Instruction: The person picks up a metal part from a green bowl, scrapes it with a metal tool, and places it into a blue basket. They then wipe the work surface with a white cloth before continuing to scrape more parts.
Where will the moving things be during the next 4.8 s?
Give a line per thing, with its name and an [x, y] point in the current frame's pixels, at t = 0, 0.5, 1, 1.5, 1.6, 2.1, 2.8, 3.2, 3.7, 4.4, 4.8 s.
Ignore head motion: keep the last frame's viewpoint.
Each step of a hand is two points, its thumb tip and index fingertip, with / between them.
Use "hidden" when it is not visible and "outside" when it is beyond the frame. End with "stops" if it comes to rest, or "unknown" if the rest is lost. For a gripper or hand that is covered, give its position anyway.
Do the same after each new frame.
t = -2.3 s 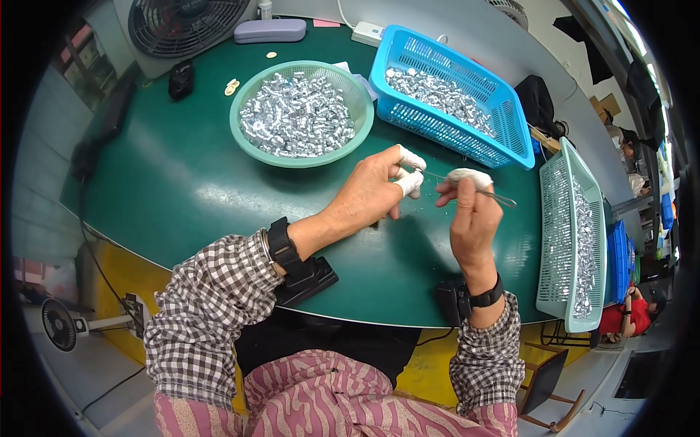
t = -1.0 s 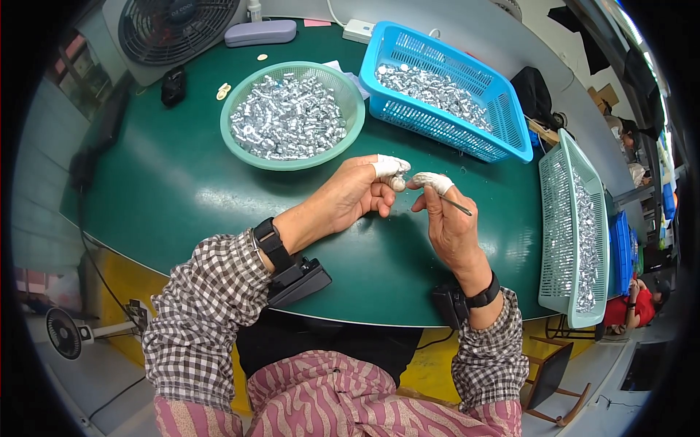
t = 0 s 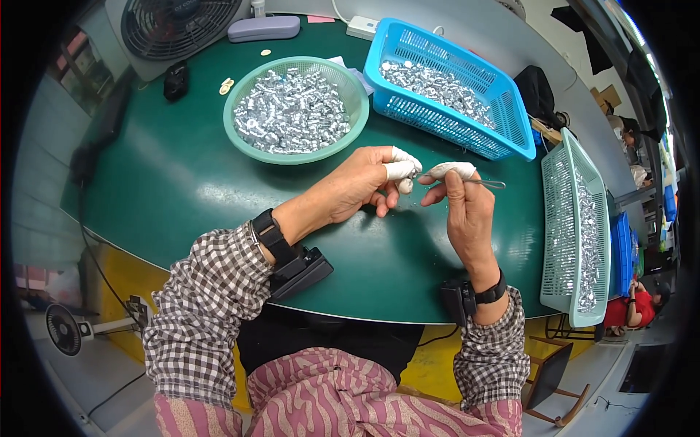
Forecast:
thin metal scraping tool: [462, 180] [460, 182] [495, 161] [500, 159] [497, 157] [508, 161] [498, 157] [496, 158] [493, 163] [488, 161] [487, 163]
left hand: [411, 168]/[414, 174] [411, 169]/[414, 177] [420, 182]/[419, 188] [436, 216]/[438, 204] [417, 224]/[418, 214] [428, 164]/[425, 153] [334, 63]/[346, 56] [266, 78]/[286, 74] [268, 83]/[284, 79] [265, 65]/[275, 57] [283, 86]/[295, 77]
right hand: [446, 175]/[432, 177] [449, 175]/[431, 177] [493, 155]/[473, 160] [500, 152]/[480, 156] [497, 149]/[478, 154] [509, 152]/[490, 155] [499, 151]/[480, 156] [497, 153]/[478, 158] [494, 155]/[477, 159] [483, 154]/[467, 159] [480, 157]/[465, 161]

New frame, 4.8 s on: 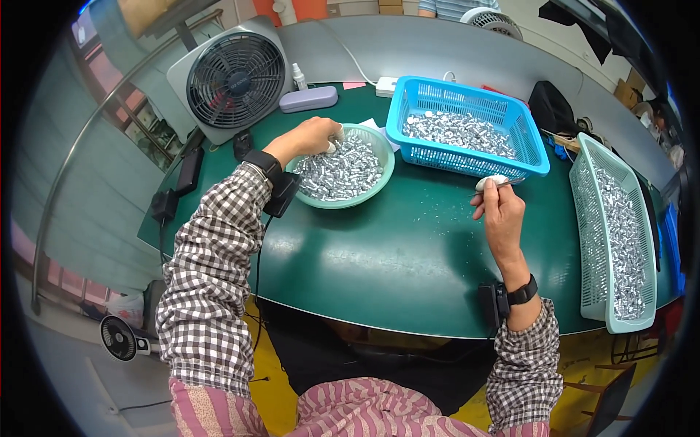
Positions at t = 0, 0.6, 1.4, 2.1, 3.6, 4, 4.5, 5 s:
thin metal scraping tool: [498, 186] [491, 185] [488, 198] [475, 208] [462, 211] [466, 211] [463, 208] [477, 209]
small silver metal part: hidden [415, 170] [437, 208] [431, 213] [440, 208] [444, 206] [445, 212] [433, 204]
left hand: [330, 148]/[339, 140] [408, 167]/[413, 162] [435, 212]/[444, 205] [437, 222]/[442, 212] [439, 213]/[444, 206] [442, 214]/[446, 207] [443, 218]/[448, 212] [431, 202]/[442, 203]
right hand: [489, 181]/[479, 189] [480, 182]/[471, 190] [478, 192]/[466, 202] [463, 203]/[457, 209] [450, 209]/[448, 206] [451, 209]/[450, 208] [452, 208]/[455, 208] [463, 204]/[460, 202]

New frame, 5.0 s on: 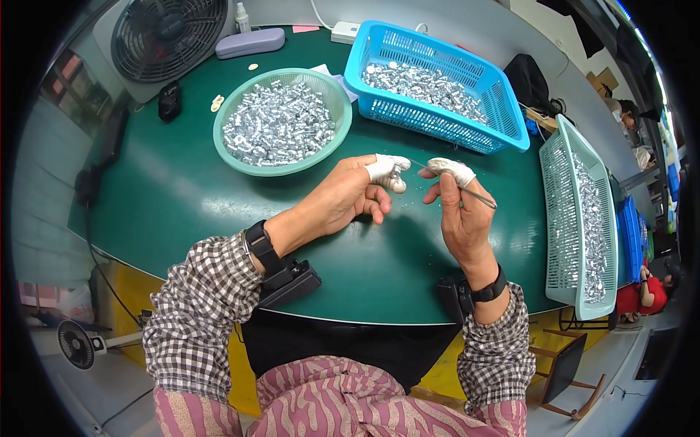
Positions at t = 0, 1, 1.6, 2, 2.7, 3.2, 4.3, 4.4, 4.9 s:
thin metal scraping tool: [455, 184] [450, 181] [447, 178] [481, 155] [484, 155] [488, 157] [480, 158] stops
small silver metal part: [396, 170] [401, 180] [400, 185] [412, 194] hidden hidden hidden hidden hidden
left hand: [394, 169]/[405, 170] [398, 169]/[404, 183] [400, 177]/[401, 188] [412, 195]/[412, 197] [402, 229]/[406, 217] [426, 96]/[431, 84] [289, 103]/[299, 97] [289, 103]/[299, 97] [285, 99]/[292, 94]
right hand: [438, 176]/[433, 173] [429, 179]/[419, 180] [431, 174]/[420, 183] [470, 150]/[456, 157] [473, 148]/[460, 154] [485, 152]/[468, 157] [469, 152]/[456, 159] stops

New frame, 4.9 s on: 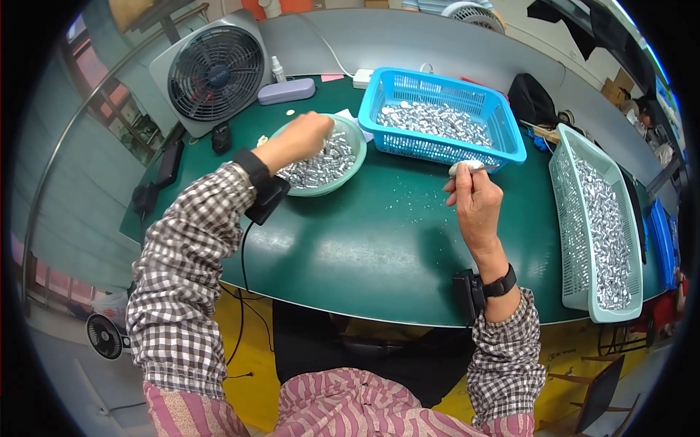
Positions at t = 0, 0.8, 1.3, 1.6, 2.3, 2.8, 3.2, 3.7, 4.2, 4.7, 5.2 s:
thin metal scraping tool: [470, 170] [469, 179] [455, 191] [456, 191] [443, 194] [447, 190] [451, 188] [467, 186] [455, 194] [450, 197] [455, 191]
left hand: [319, 139]/[324, 135] [426, 189]/[431, 180] [425, 196]/[427, 188] [425, 197]/[428, 190] [426, 198]/[431, 194] [427, 194]/[432, 190] [429, 197]/[434, 191] [418, 186]/[428, 185] [411, 183]/[424, 188] [416, 186]/[427, 192] [421, 185]/[427, 195]
right hand: [461, 168]/[453, 175] [459, 176]/[451, 181] [442, 188]/[436, 188] [443, 187]/[437, 188] [431, 194]/[432, 191] [436, 189]/[434, 187] [436, 189]/[439, 190] [456, 181]/[449, 185] [440, 190]/[435, 191] stops

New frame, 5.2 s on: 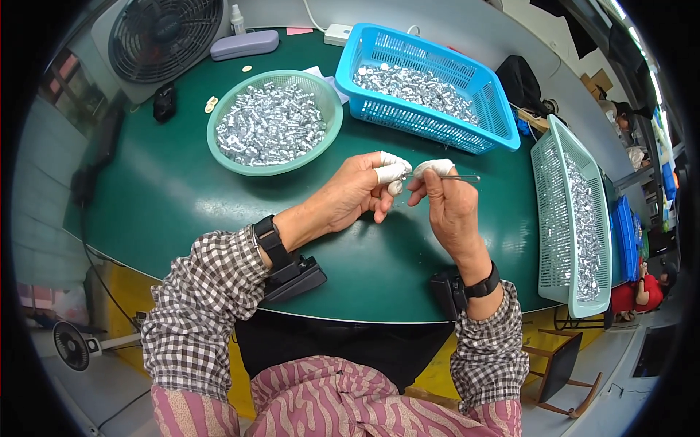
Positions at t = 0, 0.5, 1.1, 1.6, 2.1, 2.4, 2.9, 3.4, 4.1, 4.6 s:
thin metal scraping tool: [443, 177] [464, 157] [476, 150] [476, 150] [485, 152] [477, 154] [476, 154] [473, 152] [463, 173] [431, 183]
small silver metal part: hidden hidden hidden hidden hidden hidden hidden [365, 114] [390, 174] [379, 173]
left hand: [401, 165]/[406, 176] [399, 168]/[404, 174] [400, 228]/[399, 220] [403, 197]/[402, 187] [353, 87]/[359, 75] [286, 118]/[292, 112] [301, 124]/[310, 112] [364, 121]/[365, 116] [389, 179]/[396, 166] [387, 185]/[391, 172]
right hand: [422, 175]/[415, 178] [450, 153]/[436, 167] [465, 145]/[450, 156] [473, 143]/[457, 153] [482, 143]/[464, 151] [472, 146]/[455, 157] [468, 147]/[453, 159] [466, 146]/[451, 157] [448, 167]/[437, 175] [417, 176]/[412, 177]

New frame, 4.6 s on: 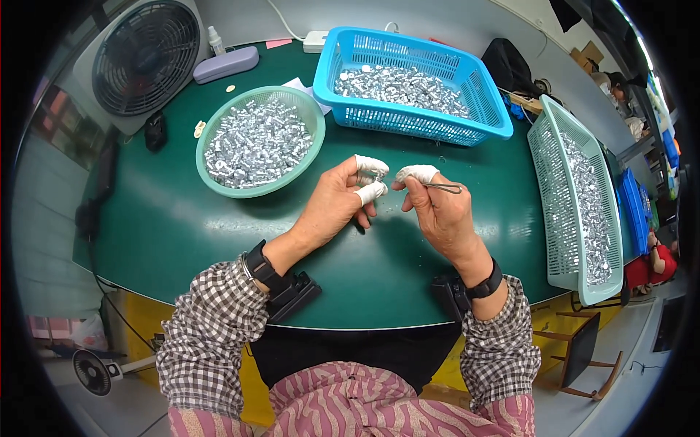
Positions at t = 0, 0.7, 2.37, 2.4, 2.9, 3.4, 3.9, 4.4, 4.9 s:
thin metal scraping tool: [424, 185] [418, 189] [434, 186] [433, 188] [423, 195] [412, 195] [420, 188] [426, 179] [462, 153]
small silver metal part: [372, 178] [381, 180] [374, 171] [373, 171] [376, 176] [378, 177] [384, 181] stops
left hand: [381, 190]/[384, 175] [383, 191]/[385, 176] [374, 168]/[382, 166] [371, 166]/[381, 165] [369, 166]/[381, 171] [369, 167]/[384, 172] [376, 170]/[386, 176] [382, 175]/[386, 180] [383, 171]/[385, 170]
right hand: [408, 179]/[404, 180] [402, 184]/[402, 182] [425, 177]/[415, 170] [422, 178]/[412, 172] [404, 189]/[397, 184] [397, 188]/[394, 183] [402, 184]/[397, 182] [405, 179]/[399, 181] [449, 147]/[437, 154]

